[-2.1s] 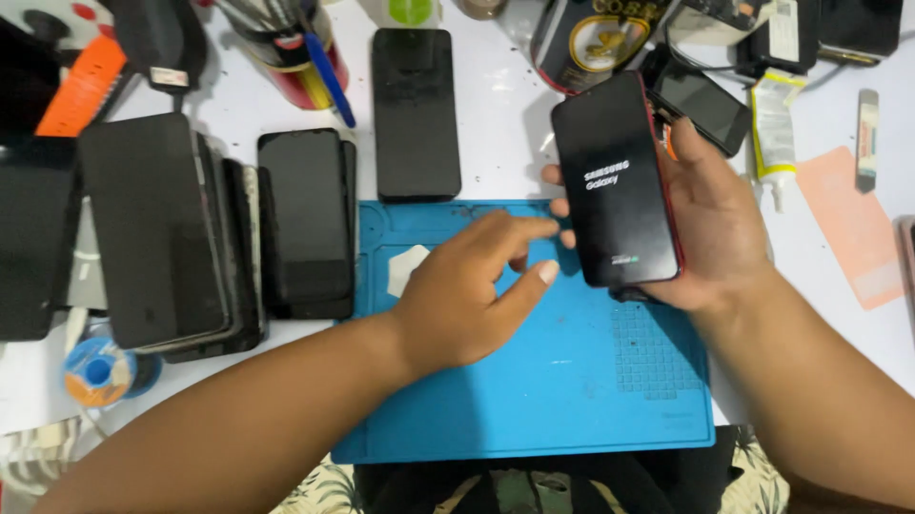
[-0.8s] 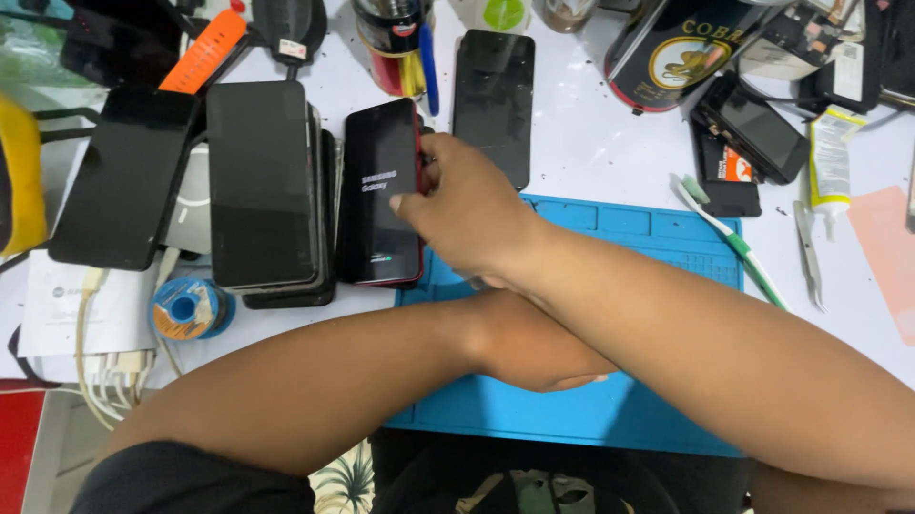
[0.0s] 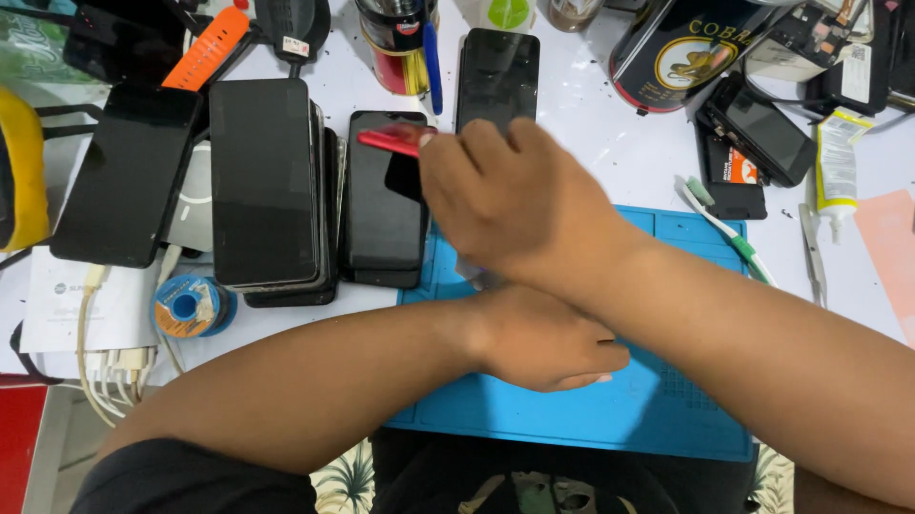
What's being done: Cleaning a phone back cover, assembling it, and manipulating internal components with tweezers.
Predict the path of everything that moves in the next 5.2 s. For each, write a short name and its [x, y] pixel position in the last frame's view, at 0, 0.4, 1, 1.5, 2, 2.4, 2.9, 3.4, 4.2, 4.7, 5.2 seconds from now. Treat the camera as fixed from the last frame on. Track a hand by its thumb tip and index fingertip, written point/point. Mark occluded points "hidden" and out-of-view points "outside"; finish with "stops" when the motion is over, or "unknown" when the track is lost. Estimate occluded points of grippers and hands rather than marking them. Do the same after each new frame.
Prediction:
red Samsung phone: [407, 144] [437, 165] [392, 191] [376, 212] [386, 215] stops
black phone screen assembly: [763, 131] [763, 131] [763, 131] [763, 131] [780, 129] [762, 133] [747, 141] [749, 138] [789, 142] [651, 274] [662, 270]
black phone back cover: [732, 171] [732, 171] [732, 171] [732, 171] [732, 171] [731, 169] [726, 144] [720, 140] [767, 148] [655, 292] [668, 290]
black and yellow screwdriver: hidden hidden [755, 313] [755, 313] [755, 313] [755, 313] [755, 313] [755, 313] [755, 313] [755, 313] [792, 336]
left hand: [607, 372]/[589, 353] [597, 358]/[587, 345] [567, 340]/[562, 327] [593, 365]/[590, 349] [613, 368]/[593, 360] [617, 364]/[590, 361] [603, 354]/[585, 361] [601, 346]/[585, 358] [610, 336]/[593, 335] [613, 231]/[615, 199] [622, 247]/[624, 225]
right hand: [461, 145]/[470, 198] [407, 218]/[395, 184] [376, 230]/[370, 171] [401, 246]/[384, 183] [753, 158]/[803, 98] [741, 160]/[786, 102] [695, 170]/[775, 130] [718, 170]/[777, 135] [760, 182]/[793, 182] [619, 319]/[674, 244] [620, 305]/[688, 249]

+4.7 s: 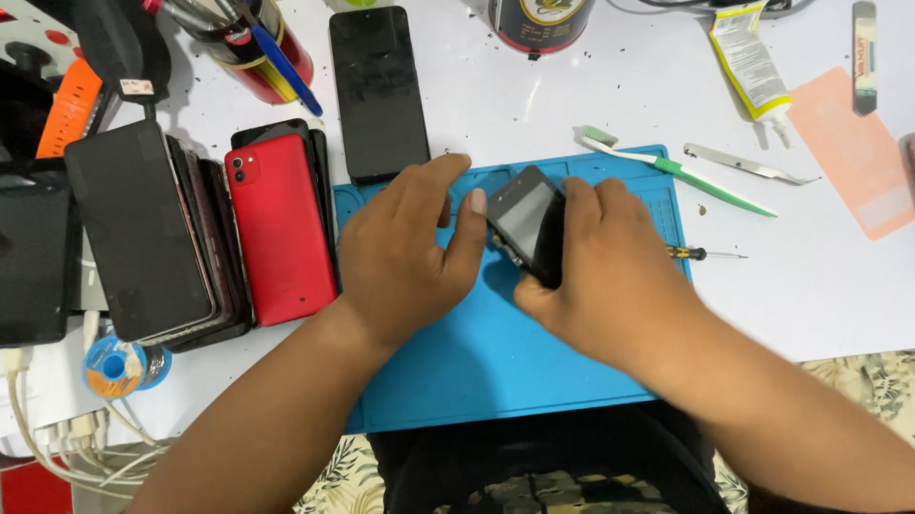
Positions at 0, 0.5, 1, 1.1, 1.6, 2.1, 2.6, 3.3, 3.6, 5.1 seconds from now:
black phone screen assembly: [538, 228] [556, 220] [569, 235] [569, 235] [556, 219] [559, 219] [609, 181] [507, 163] [488, 156] [550, 190]
black phone back cover: [509, 253] [527, 247] [531, 265] [531, 265] [531, 265] [531, 265] [531, 265] [531, 265] [570, 213] [568, 214]
black and yellow screwdriver: [683, 253] [693, 255] [689, 222] stops
left hand: [472, 196]/[465, 162] [493, 209]/[488, 185] [480, 200]/[480, 173] [481, 201]/[482, 176] [483, 204]/[480, 178] [488, 202]/[484, 171] [489, 194]/[485, 158] [511, 164]/[511, 122] [496, 150]/[494, 124] [555, 210]/[556, 170]
right hand: [530, 279]/[568, 189] [537, 263]/[591, 189] [485, 315]/[490, 326] [500, 317]/[502, 327] [513, 277]/[520, 239] [547, 257]/[573, 191] [662, 180]/[588, 151] [614, 162]/[589, 129] [588, 198]/[576, 154] [576, 224]/[584, 214]

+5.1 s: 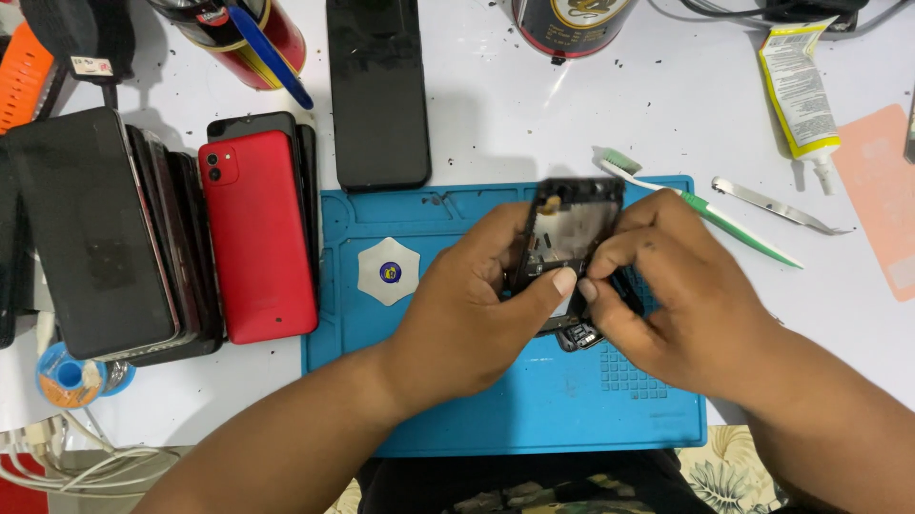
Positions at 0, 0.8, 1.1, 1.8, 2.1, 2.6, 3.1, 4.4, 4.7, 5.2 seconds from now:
black phone screen assembly: [566, 254] [468, 196] [401, 166] [483, 209] [492, 213] [496, 221] [517, 231] [536, 219] [537, 228] [542, 240]
curved metal tweezers: [779, 207] [779, 207] [779, 207] [779, 207] [741, 187] [794, 124] hidden [717, 237] [728, 263] [723, 319]
left hand: [568, 273]/[573, 220] [477, 194]/[464, 149] [396, 160]/[392, 112] [480, 196]/[492, 150] [487, 201]/[497, 158] [497, 213]/[509, 176] [521, 232]/[534, 181] [537, 244]/[547, 183] [542, 251]/[546, 193] [549, 266]/[551, 210]
right hand: [589, 280]/[599, 271] [667, 196]/[668, 175] [715, 172]/[701, 152] [715, 234]/[730, 245] [765, 201]/[763, 193] [823, 142]/[814, 76] [792, 129]/[770, 123] [698, 250]/[684, 230] [751, 284]/[729, 260] [697, 338]/[715, 327]

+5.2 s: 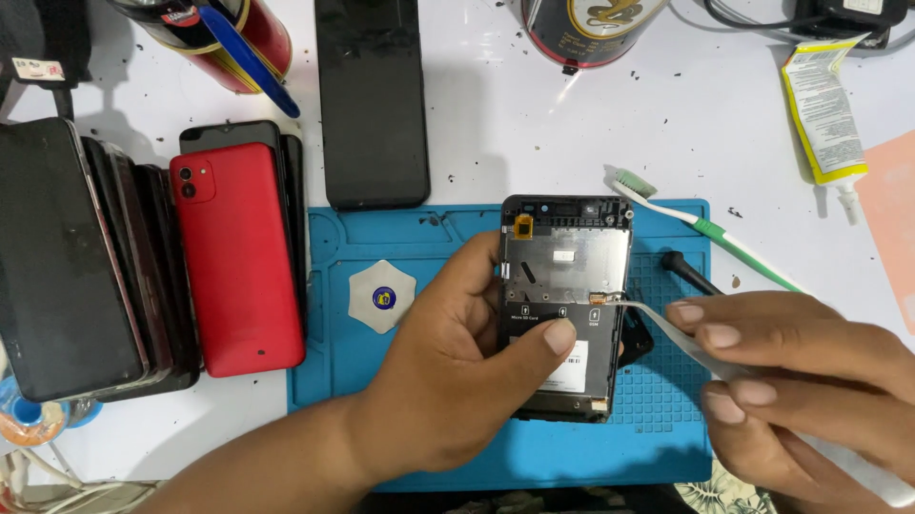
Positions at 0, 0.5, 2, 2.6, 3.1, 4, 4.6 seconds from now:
black phone screen assembly: [562, 307] [566, 319] [556, 327] [552, 313] [552, 317] [491, 241] [489, 242]
curved metal tweezers: [758, 393] [774, 356] [745, 317] [728, 306] [720, 346] [627, 277] [584, 245]
left hand: [566, 326]/[566, 254] [569, 336]/[571, 257] [568, 334]/[573, 259] [567, 324]/[572, 266] [564, 315]/[575, 240] [495, 247]/[520, 216] [478, 251]/[524, 216]
right hand: [724, 405]/[747, 399] [729, 353]/[746, 352] [705, 332]/[726, 321] [668, 322]/[693, 314] [678, 367]/[701, 361] [701, 255]/[667, 244] [570, 319]/[588, 230]

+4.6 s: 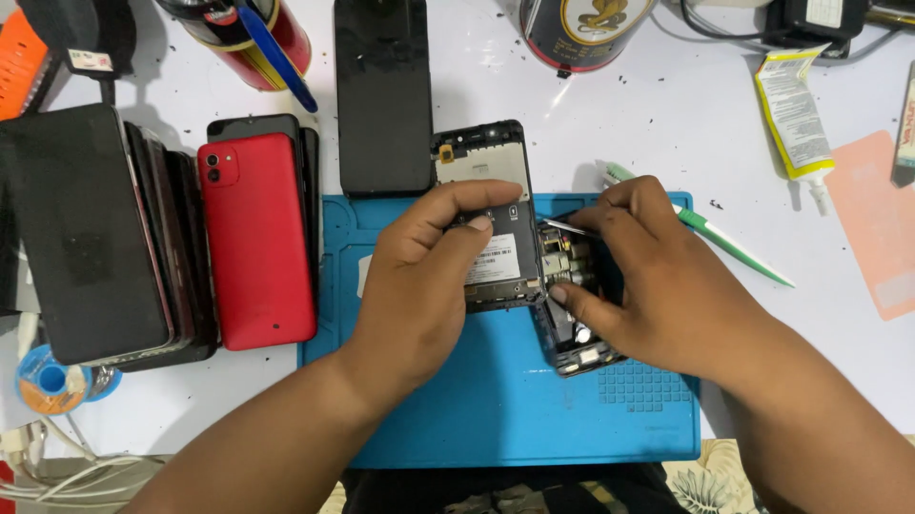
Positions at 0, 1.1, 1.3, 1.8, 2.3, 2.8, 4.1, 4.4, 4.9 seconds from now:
black phone screen assembly: [488, 216] [531, 242] [548, 244] [570, 244] [577, 244] [589, 256] [589, 313] [594, 329] [594, 305]
phone motherboard: [568, 261] [614, 325] [611, 344] [592, 361] [590, 364] [601, 362] [584, 377] [581, 403] [581, 386]
curved metal tweezers: [575, 228] [746, 369] [798, 412] [730, 372] [728, 373] [736, 372] hidden hidden [713, 415]
left hand: [478, 223]/[520, 193] [502, 233]/[567, 230] [472, 272]/[589, 246] [476, 381]/[597, 279] [512, 387]/[604, 280] [565, 426]/[607, 289] [580, 337]/[589, 319] [597, 351]/[587, 356] [568, 374]/[601, 334]
right hand: [563, 296]/[578, 214] [683, 335]/[692, 317] [687, 381]/[680, 354] [663, 394]/[658, 379] [664, 397]/[658, 380] [683, 398]/[670, 372] [635, 417]/[640, 371] [657, 407]/[640, 388] [675, 418]/[631, 370]

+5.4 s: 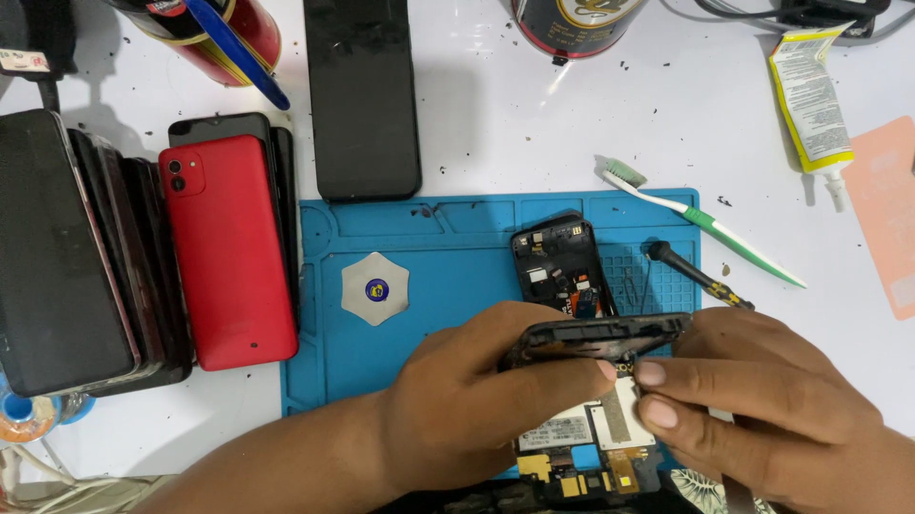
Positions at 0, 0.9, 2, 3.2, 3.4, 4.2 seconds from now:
black phone screen assembly: [598, 338] [593, 350] [591, 344] [594, 356] stops
curved metal tweezers: [732, 471] [729, 480] [735, 483] [727, 497] [727, 498] hidden
left hand: [570, 392]/[595, 365] [575, 398]/[597, 362] [581, 377]/[589, 344] [575, 417]/[599, 375] [571, 412]/[592, 371] [578, 396]/[590, 333]
right hand: [667, 431]/[648, 396] [661, 423]/[644, 400] [669, 429]/[657, 407] [655, 438]/[651, 419] [659, 444]/[654, 416] [688, 417]/[703, 397]

